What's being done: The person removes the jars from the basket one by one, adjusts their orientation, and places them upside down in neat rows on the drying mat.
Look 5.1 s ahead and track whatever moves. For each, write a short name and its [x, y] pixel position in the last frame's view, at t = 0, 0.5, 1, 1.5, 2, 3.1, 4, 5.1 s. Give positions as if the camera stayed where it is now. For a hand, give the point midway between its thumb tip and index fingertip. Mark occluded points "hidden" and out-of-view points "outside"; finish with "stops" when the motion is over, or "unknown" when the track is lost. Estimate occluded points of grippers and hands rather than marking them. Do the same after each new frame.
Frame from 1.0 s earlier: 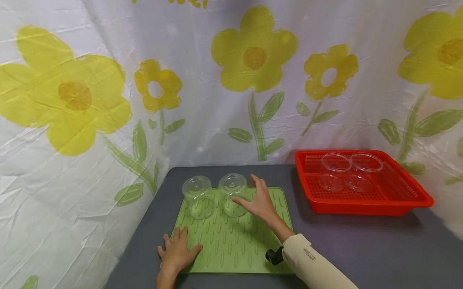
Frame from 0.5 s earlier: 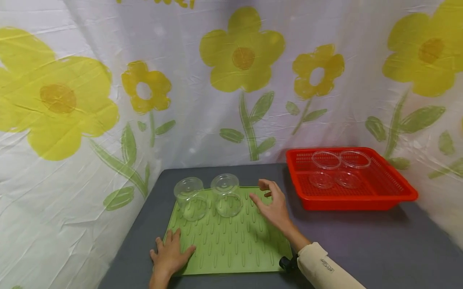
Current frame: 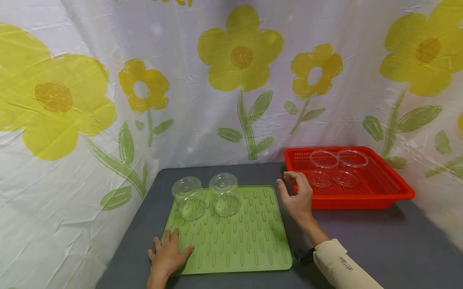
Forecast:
clear plastic jar: [321, 169] [321, 169] [321, 169] [321, 169] [321, 169] [320, 166] [320, 168] [280, 186]
right hand: [276, 178] [308, 161] [324, 158] [324, 156] [321, 159] [318, 155] [322, 156] [279, 178]

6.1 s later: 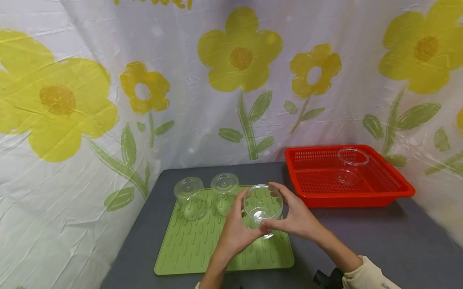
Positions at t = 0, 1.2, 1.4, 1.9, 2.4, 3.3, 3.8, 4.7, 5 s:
clear plastic jar: [262, 210] [258, 208] [258, 209] [258, 219] [257, 224] [260, 221] [259, 221] [261, 226] [262, 228]
left hand: [255, 205] [243, 203] [242, 204] [244, 206] [251, 209] [234, 206] [233, 206] [256, 224] [260, 229]
right hand: [259, 202] [260, 211] [260, 212] [260, 221] [260, 227] [274, 216] [272, 215] [266, 220] [263, 221]

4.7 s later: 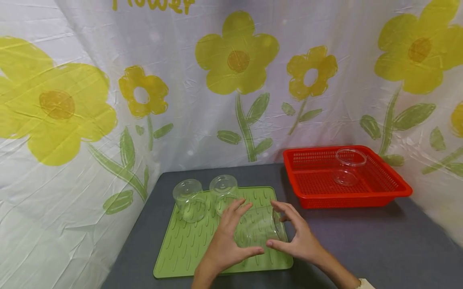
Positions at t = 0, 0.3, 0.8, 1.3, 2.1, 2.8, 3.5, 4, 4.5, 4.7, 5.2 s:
clear plastic jar: [259, 227] [261, 229] [262, 229] [263, 225] [260, 210] [259, 199] [259, 194] stops
left hand: [254, 225] [259, 230] [258, 230] [254, 223] [240, 214] [189, 217] [174, 228] [184, 240] stops
right hand: [264, 221] [262, 221] [258, 222] [261, 217] [256, 205] [257, 187] [257, 183] [256, 184] [258, 183] [260, 180] [276, 167]

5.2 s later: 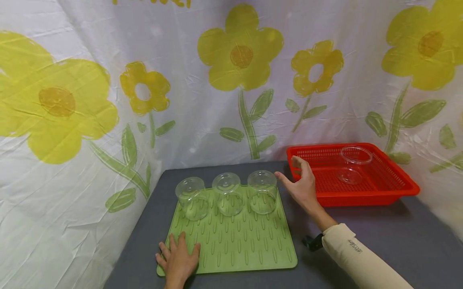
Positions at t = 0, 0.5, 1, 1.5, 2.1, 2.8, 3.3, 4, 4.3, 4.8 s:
clear plastic jar: [353, 165] [353, 165] [353, 165] [353, 165] [353, 165] [351, 165] [353, 163] [339, 157] [331, 158] [320, 164]
right hand: [280, 165] [327, 153] [356, 150] [356, 154] [355, 154] [354, 156] [356, 152] [342, 147] [335, 148] [325, 154]

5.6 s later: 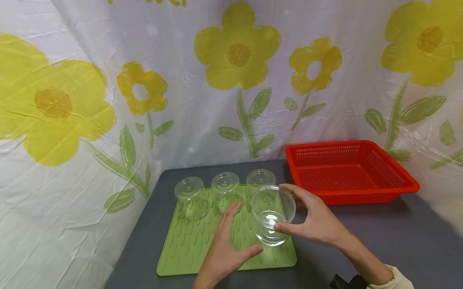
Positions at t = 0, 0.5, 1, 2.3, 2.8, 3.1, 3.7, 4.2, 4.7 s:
clear plastic jar: [272, 214] [261, 228] [260, 227] [259, 234] [258, 238] [257, 237] [252, 227] [250, 219] [252, 213]
left hand: [247, 221] [256, 223] [247, 221] [250, 222] [250, 224] [241, 221] [227, 211] [225, 204] [246, 218]
right hand: [273, 205] [262, 218] [263, 228] [260, 238] [259, 241] [266, 239] [264, 222] [261, 212] [249, 206]

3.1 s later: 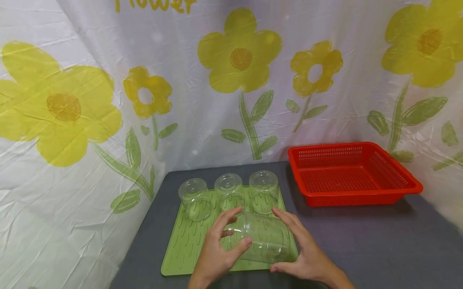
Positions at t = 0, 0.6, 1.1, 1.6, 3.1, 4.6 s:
clear plastic jar: [259, 237] [255, 227] [252, 219] [254, 213] [239, 211] [194, 232]
left hand: [243, 221] [229, 211] [228, 204] [249, 218] [207, 206] [173, 237]
right hand: [268, 239] [267, 222] [264, 212] [251, 206] [237, 205] [190, 221]

